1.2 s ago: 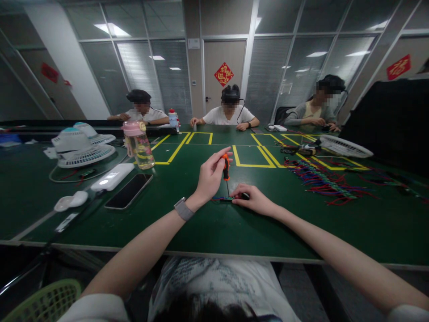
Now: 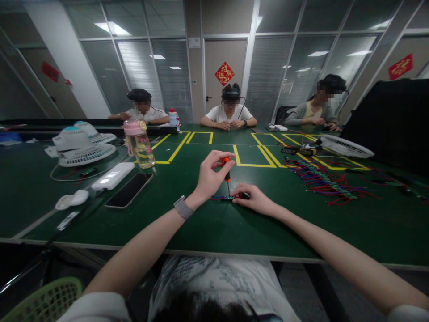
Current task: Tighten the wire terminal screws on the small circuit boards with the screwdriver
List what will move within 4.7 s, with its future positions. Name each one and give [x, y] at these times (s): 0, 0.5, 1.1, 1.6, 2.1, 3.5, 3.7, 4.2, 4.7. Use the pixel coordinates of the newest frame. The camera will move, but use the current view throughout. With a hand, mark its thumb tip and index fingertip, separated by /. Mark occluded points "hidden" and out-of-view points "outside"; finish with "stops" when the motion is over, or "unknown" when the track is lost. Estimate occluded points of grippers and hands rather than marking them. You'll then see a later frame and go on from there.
left hand: [233, 162]/[235, 157] [230, 159]/[234, 150] [230, 159]/[233, 150] [225, 157]/[232, 148] [224, 157]/[232, 151] [227, 158]/[233, 149] [232, 161]/[234, 154] stops

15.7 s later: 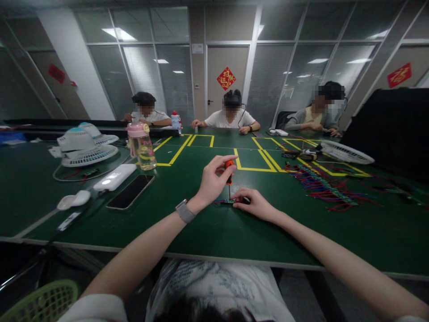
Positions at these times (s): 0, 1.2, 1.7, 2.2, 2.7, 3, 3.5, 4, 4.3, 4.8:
orange and black screwdriver: [229, 178] [198, 158] [214, 193] [216, 193] [216, 194] [216, 194] [210, 168] [195, 153] [196, 153] [204, 159]
small circuit board with colored wires: [229, 202] [227, 202] [230, 201] [231, 201] [231, 201] [231, 201] [232, 201] [228, 201] [234, 205] [350, 225]
left hand: [235, 167]/[238, 158] [204, 151]/[205, 145] [226, 205]/[227, 199] [227, 205]/[226, 200] [227, 205]/[226, 200] [228, 206]/[227, 200] [229, 175]/[227, 171] [209, 150]/[209, 153] [211, 151]/[210, 154] [218, 158]/[218, 160]
right hand: [233, 205]/[230, 202] [235, 204]/[229, 204] [232, 203]/[230, 205] [235, 203]/[231, 206] [235, 203]/[231, 206] [234, 204]/[231, 206] [238, 192]/[238, 192] [230, 199]/[230, 199] [239, 204]/[239, 207] [359, 231]/[358, 228]

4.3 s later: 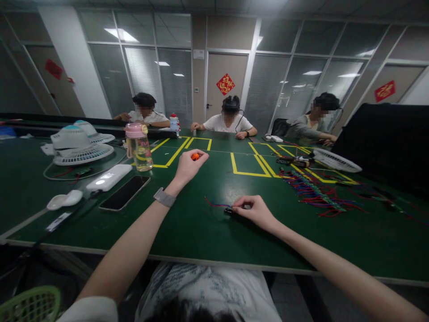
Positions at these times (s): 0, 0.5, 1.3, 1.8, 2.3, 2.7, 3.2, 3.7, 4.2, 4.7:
orange and black screwdriver: [194, 157] [201, 163] [202, 163] stops
small circuit board with colored wires: [229, 209] [339, 231] [355, 234] [357, 235] [356, 235] [357, 235] [357, 236] [356, 236] [355, 235] [353, 232]
left hand: [208, 155]/[207, 158] [215, 162]/[214, 164] [216, 163]/[215, 166] stops
right hand: [234, 208]/[234, 211] [346, 237]/[346, 234] [367, 242]/[363, 239] [369, 243]/[366, 240] [368, 242]/[363, 239] [370, 243]/[365, 240] [365, 240]/[365, 241] unknown

